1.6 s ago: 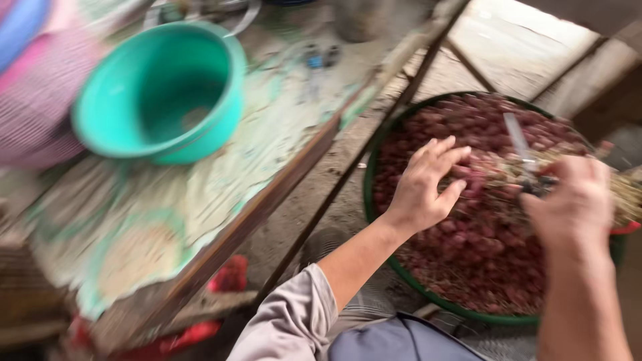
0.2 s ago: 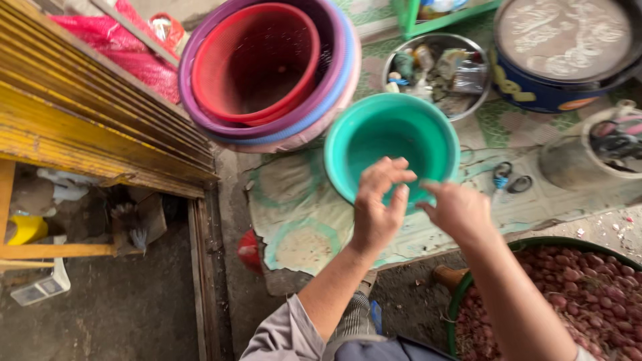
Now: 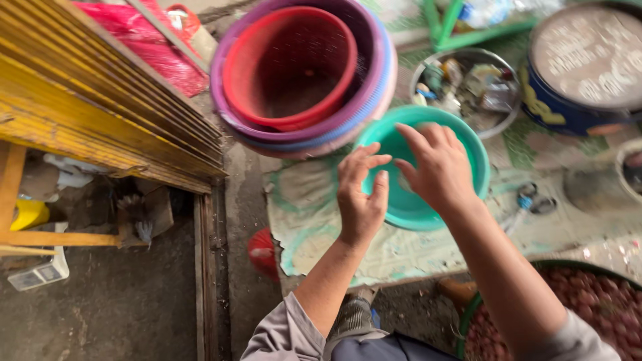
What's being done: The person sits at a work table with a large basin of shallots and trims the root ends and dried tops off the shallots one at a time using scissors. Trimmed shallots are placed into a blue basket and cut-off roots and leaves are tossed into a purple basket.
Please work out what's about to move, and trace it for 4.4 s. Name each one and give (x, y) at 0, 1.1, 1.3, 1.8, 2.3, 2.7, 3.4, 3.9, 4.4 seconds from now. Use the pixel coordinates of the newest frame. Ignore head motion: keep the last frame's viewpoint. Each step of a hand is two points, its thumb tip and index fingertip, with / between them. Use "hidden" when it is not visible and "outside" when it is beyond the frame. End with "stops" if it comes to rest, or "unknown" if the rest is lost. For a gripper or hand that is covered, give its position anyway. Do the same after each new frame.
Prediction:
blue plastic basket: (306, 90) (380, 15) (416, 39) outside outside outside (513, 43) outside outside
purple plastic basket: (296, 72) outside (433, 13) outside outside (326, 75) (290, 97) (290, 97) hidden
red plastic basket: (290, 67) outside outside outside outside (326, 68) (294, 91) (294, 91) hidden
left hand: (382, 174)/(384, 160) (278, 112)/(291, 113) (315, 75)/(317, 72) (318, 51)/(315, 48) (77, 98)/(77, 78) (41, 124)/(56, 131) (403, 157)/(397, 136) (615, 327)/(615, 304) (606, 297)/(608, 249)
right hand: (399, 166)/(401, 131) (449, 80)/(449, 81) (447, 118)/(454, 114) outside (478, 78)/(480, 88) (358, 139)/(356, 130) (615, 200)/outside outside outside

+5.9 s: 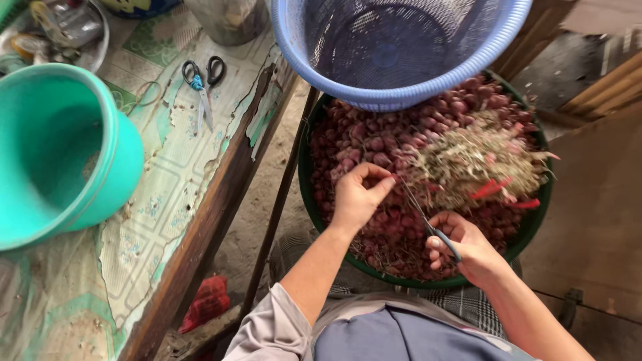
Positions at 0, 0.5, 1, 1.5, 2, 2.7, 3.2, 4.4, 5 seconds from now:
dark-handled scissors: (431, 227) (424, 243) (440, 214) (413, 215) (421, 224) (458, 217) (430, 207) (445, 217) (444, 227)
small red shallot: hidden hidden hidden (375, 186) (397, 216) (350, 60) stops
left hand: (393, 181)/(390, 177) (395, 208)/(391, 204) (380, 171)/(375, 154) (379, 179)/(378, 173) (399, 207)/(403, 202) (401, 177)/(395, 165) (409, 195)/(401, 190) (390, 166)/(393, 164) (391, 165)/(388, 162)
right hand: (429, 238)/(427, 223) (423, 255)/(425, 246) (446, 233)/(435, 219) (406, 243)/(420, 222) (415, 243)/(422, 228) (455, 240)/(452, 223) (423, 220)/(427, 212) (438, 233)/(438, 220) (440, 246)/(440, 232)

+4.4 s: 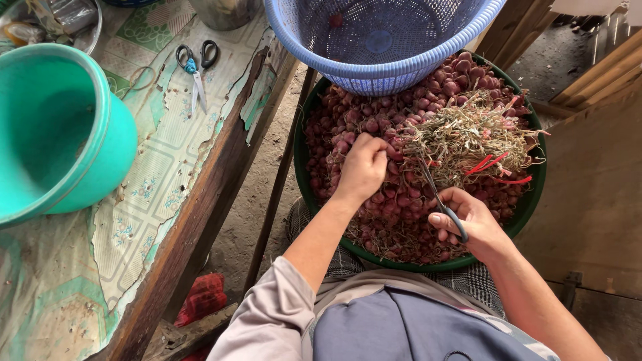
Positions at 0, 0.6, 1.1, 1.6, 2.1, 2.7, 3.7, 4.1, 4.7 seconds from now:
dark-handled scissors: (439, 203) (439, 212) (443, 220) (433, 210) (422, 197) (432, 201) (534, 108) (462, 136) (424, 211)
shallot bunch with dried tops and red tie: (463, 140) (463, 140) (463, 140) (463, 140) (463, 140) (463, 140) (466, 129) (432, 137) (430, 131)
small red shallot: hidden hidden hidden (386, 162) (395, 171) (406, 179) (325, 41) stops
left hand: (384, 152)/(387, 150) (385, 151)/(382, 148) (389, 171)/(383, 161) (379, 161)/(382, 159) (394, 165)/(399, 165) (406, 173)/(413, 179) (406, 134)/(413, 108) (391, 153)/(388, 140) (380, 171)/(376, 168)
right hand: (432, 217)/(433, 206) (435, 231)/(435, 218) (440, 240)/(441, 227) (425, 229)/(430, 214) (411, 223)/(430, 201) (420, 217)/(434, 203) (493, 146)/(513, 94) (453, 151)/(457, 109) (412, 222)/(421, 207)

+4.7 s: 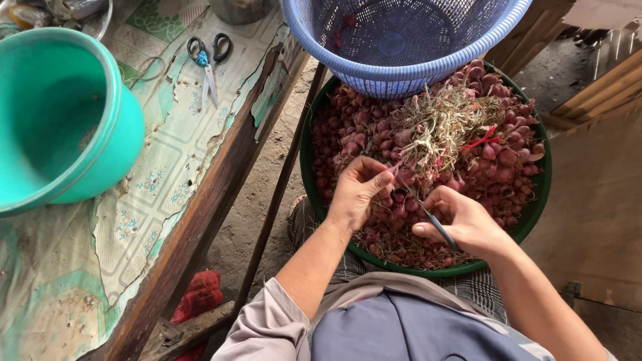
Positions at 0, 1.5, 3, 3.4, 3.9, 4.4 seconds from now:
dark-handled scissors: (429, 217) (430, 217) (435, 202) (439, 206) (440, 204) (430, 123)
plump red shallot: hidden hidden (398, 181) (389, 178) (392, 183) (400, 35)
left hand: (388, 174)/(383, 171) (403, 191)/(400, 187) (404, 189)/(392, 171) (398, 181)/(389, 168) (398, 186)/(391, 172) (425, 58)/(402, 11)
right hand: (417, 227)/(426, 212) (419, 231)/(434, 218) (423, 216)/(435, 203) (433, 220)/(440, 209) (428, 219)/(437, 204) (411, 149)/(447, 109)

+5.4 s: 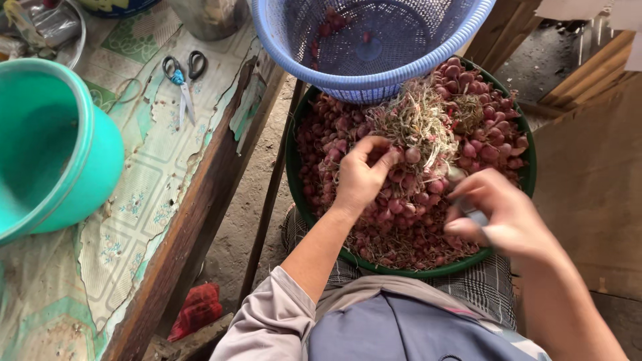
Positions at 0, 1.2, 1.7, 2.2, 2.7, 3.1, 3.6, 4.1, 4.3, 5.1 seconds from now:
dark-handled scissors: (466, 209) (440, 185) (463, 212) (481, 194) (461, 186) (456, 184) (453, 187) (439, 215) (435, 191) (416, 188)
shallot bunch with dried tops and red tie: (416, 140) (417, 137) (419, 135) (427, 130) (422, 133) stops
small red shallot: hidden hidden hidden hidden (413, 162) (407, 162) (407, 167) (391, 193) (403, 202) hidden
left hand: (394, 156)/(389, 147) (408, 159)/(402, 151) (418, 154)/(408, 149) (428, 156)/(413, 143) (425, 164)/(416, 160) (420, 163)/(413, 160) (411, 170)/(413, 164) (388, 195)/(392, 196) (408, 205)/(410, 203) (425, 223)/(421, 180)
right hand: (453, 224)/(461, 190) (421, 190)/(425, 178) (456, 235)/(466, 211) (471, 210)/(477, 194) (449, 198)/(457, 183) (441, 193)/(451, 182) (439, 197)/(449, 184) (432, 232)/(439, 212) (425, 216)/(433, 187) (412, 202)/(419, 179)

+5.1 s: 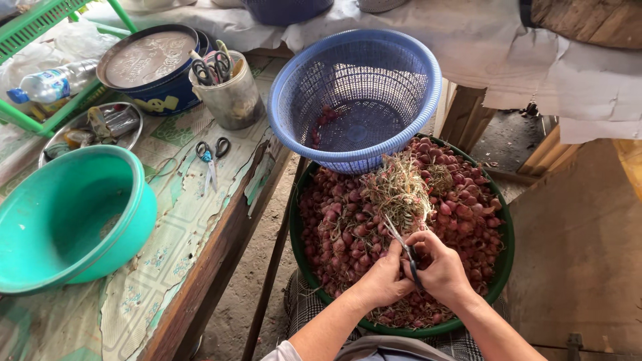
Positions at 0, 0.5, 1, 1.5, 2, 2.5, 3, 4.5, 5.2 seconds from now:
dark-handled scissors: (405, 249) (408, 250) (429, 243) (439, 278) (457, 221) (469, 192) (454, 214) (437, 254) (467, 274)
shallot bunch with dried tops and red tie: (396, 196) (396, 196) (396, 196) (396, 196) (396, 196) (422, 193) (412, 192) stops
small red shallot: hidden hidden (409, 259) (409, 256) (379, 201) (347, 141) (347, 141) hidden hidden
left hand: (417, 282)/(409, 242) (414, 281)/(414, 250) (409, 259)/(413, 268) (412, 256)/(414, 258) (383, 169)/(388, 181) (384, 216)/(386, 209) (390, 227)/(393, 215) (409, 236)/(397, 233) (389, 236)/(395, 240)
right hand: (403, 262)/(407, 241) (402, 261)/(410, 242) (414, 252)/(425, 232) (431, 297)/(441, 277) (430, 234)/(451, 213) (446, 205)/(452, 186) (434, 219)/(459, 200) (425, 264)/(435, 255) (460, 290)/(462, 274)

